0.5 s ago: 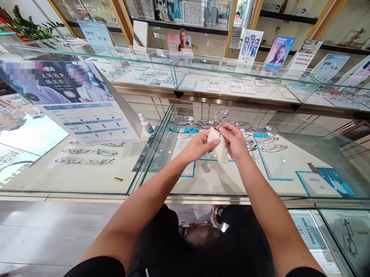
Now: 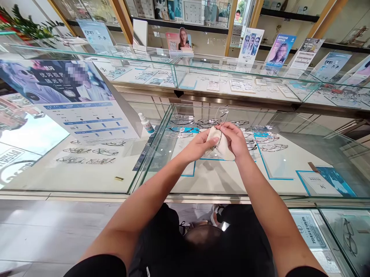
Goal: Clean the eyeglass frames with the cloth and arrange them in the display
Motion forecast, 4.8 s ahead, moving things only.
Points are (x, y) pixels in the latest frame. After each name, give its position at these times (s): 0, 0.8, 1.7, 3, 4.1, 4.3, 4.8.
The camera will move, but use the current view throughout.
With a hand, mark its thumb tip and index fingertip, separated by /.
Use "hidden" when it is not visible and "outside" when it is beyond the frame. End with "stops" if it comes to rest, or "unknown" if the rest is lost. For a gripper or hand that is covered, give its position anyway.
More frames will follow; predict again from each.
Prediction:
beige cleaning cloth: (220, 144) (213, 144) (214, 142) (220, 143) (233, 175) (236, 182) (227, 183)
thin dark-framed eyeglasses: (220, 122) (218, 124) (219, 123) (225, 121) (255, 110) (249, 111) (221, 124)
right hand: (220, 127)/(220, 129) (217, 129)/(218, 132) (217, 128)/(217, 132) (224, 125)/(225, 129) (257, 113)/(256, 115) (250, 115)/(251, 118) (228, 132)/(230, 135)

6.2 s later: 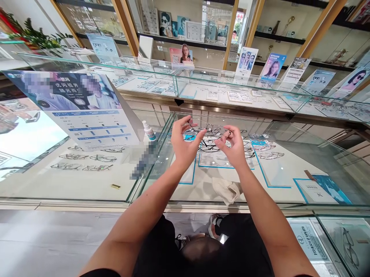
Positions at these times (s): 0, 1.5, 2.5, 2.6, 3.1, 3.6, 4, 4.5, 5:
thin dark-framed eyeglasses: (209, 132) (226, 74) (222, 75) (222, 75) (222, 76) (222, 78) stops
left hand: (205, 130)/(191, 118) (211, 86)/(188, 60) (209, 84)/(183, 62) (208, 84)/(183, 63) (211, 86)/(185, 66) (212, 86)/(186, 66) (213, 87)/(186, 66) (210, 87)/(189, 71) (212, 87)/(188, 74)
right hand: (214, 141)/(223, 129) (246, 89)/(260, 71) (242, 88)/(261, 81) (241, 89)/(260, 82) (237, 90)/(256, 83) (236, 91)/(254, 85) (236, 92)/(254, 85) (239, 87)/(258, 76) (236, 90)/(255, 74)

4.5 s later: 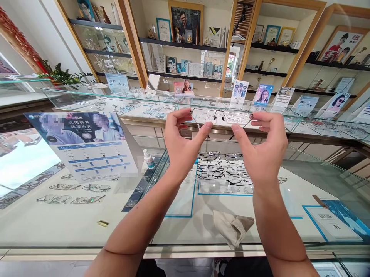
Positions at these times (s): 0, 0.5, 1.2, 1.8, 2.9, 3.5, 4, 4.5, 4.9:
thin dark-framed eyeglasses: (220, 118) (218, 118) (226, 130) (226, 137) (220, 158) (211, 162) (210, 160) (206, 159) (205, 161)
left hand: (210, 125)/(191, 112) (211, 124)/(190, 114) (225, 139)/(207, 117) (228, 147)/(215, 119) (208, 159)/(211, 166) (204, 158)/(212, 157) (205, 159)/(205, 161) (209, 164)/(207, 166) (202, 159)/(202, 162)
right hand: (235, 126)/(250, 116) (232, 128)/(248, 115) (231, 133)/(228, 125) (234, 142)/(234, 145) (226, 156)/(228, 157) (215, 161)/(217, 162) (214, 159)/(215, 160) (210, 164)/(208, 165) (212, 164)/(210, 164)

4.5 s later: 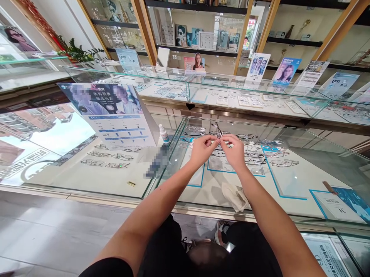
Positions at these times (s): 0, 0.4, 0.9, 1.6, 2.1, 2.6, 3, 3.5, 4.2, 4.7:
thin dark-framed eyeglasses: (218, 134) (216, 135) (197, 149) (194, 153) stops
pale wire eyeglasses with tag: hidden hidden hidden hidden (196, 141) (214, 133) (217, 137) (218, 135) (209, 132) (217, 132)
left hand: (220, 140)/(218, 142) (214, 135)/(212, 138) (190, 148)/(191, 150) (188, 151)/(188, 152) (192, 143)/(190, 143) (214, 135)/(211, 138) (217, 141)/(214, 142) (214, 136)/(211, 139) (210, 134)/(208, 136) (211, 136)/(209, 139)
right hand: (221, 140)/(218, 141) (222, 140)/(221, 141) (230, 136)/(231, 136) (228, 132)/(226, 141) (228, 131)/(227, 144) (217, 140)/(220, 144) (217, 143)/(219, 146) (223, 142)/(225, 144) (214, 146)/(209, 138) (220, 140)/(222, 127)

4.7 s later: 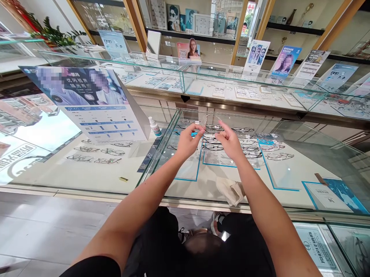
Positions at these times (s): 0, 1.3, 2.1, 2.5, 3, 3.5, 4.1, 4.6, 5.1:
pale wire eyeglasses with tag: (212, 125) (208, 131) (216, 129) (219, 129) (215, 129) (207, 134) (207, 132) (217, 127) (222, 125)
small white spray bottle: (156, 128) (156, 128) (154, 127) (161, 116) (192, 132) (196, 130) (198, 134) (201, 133) (158, 122)
left hand: (204, 130)/(203, 133) (209, 134)/(209, 137) (166, 121)/(158, 117) (169, 114)/(161, 113) (186, 114)/(196, 134) (197, 124)/(200, 136) (201, 127)/(202, 139) (205, 130)/(203, 141) (163, 122)/(161, 122)
right hand: (214, 133)/(217, 120) (208, 138)/(206, 134) (214, 133)/(211, 132) (216, 131)/(213, 131) (214, 132)/(210, 135) (209, 136)/(206, 141) (208, 136)/(204, 141) (218, 129)/(212, 132) (221, 128)/(216, 130)

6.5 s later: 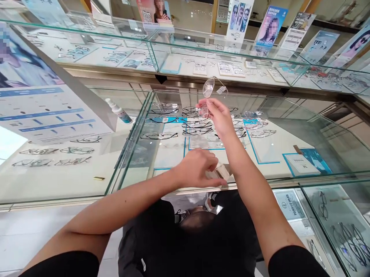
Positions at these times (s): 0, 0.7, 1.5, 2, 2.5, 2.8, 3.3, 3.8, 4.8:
beige cleaning cloth: (220, 172) (208, 150) (181, 114) (175, 109) (183, 112) (183, 110) (183, 116) (181, 110) (181, 118)
pale wire eyeglasses with tag: (207, 97) (210, 97) (195, 107) (190, 116) (185, 122) (185, 122) (182, 124) (184, 124) (179, 124)
left hand: (226, 183)/(209, 172) (205, 144)/(204, 145) (175, 112)/(179, 105) (177, 112)/(177, 98) (177, 109)/(182, 113) (181, 113)/(183, 115) (178, 111)/(182, 122) (183, 116)/(183, 111) (174, 107)/(180, 118)
right hand: (206, 97)/(196, 103) (207, 98)/(201, 103) (195, 109)/(191, 116) (187, 118)/(184, 126) (180, 125)/(180, 132) (182, 122)/(181, 130) (179, 126)/(179, 136) (185, 122)/(182, 128) (177, 126)/(179, 133)

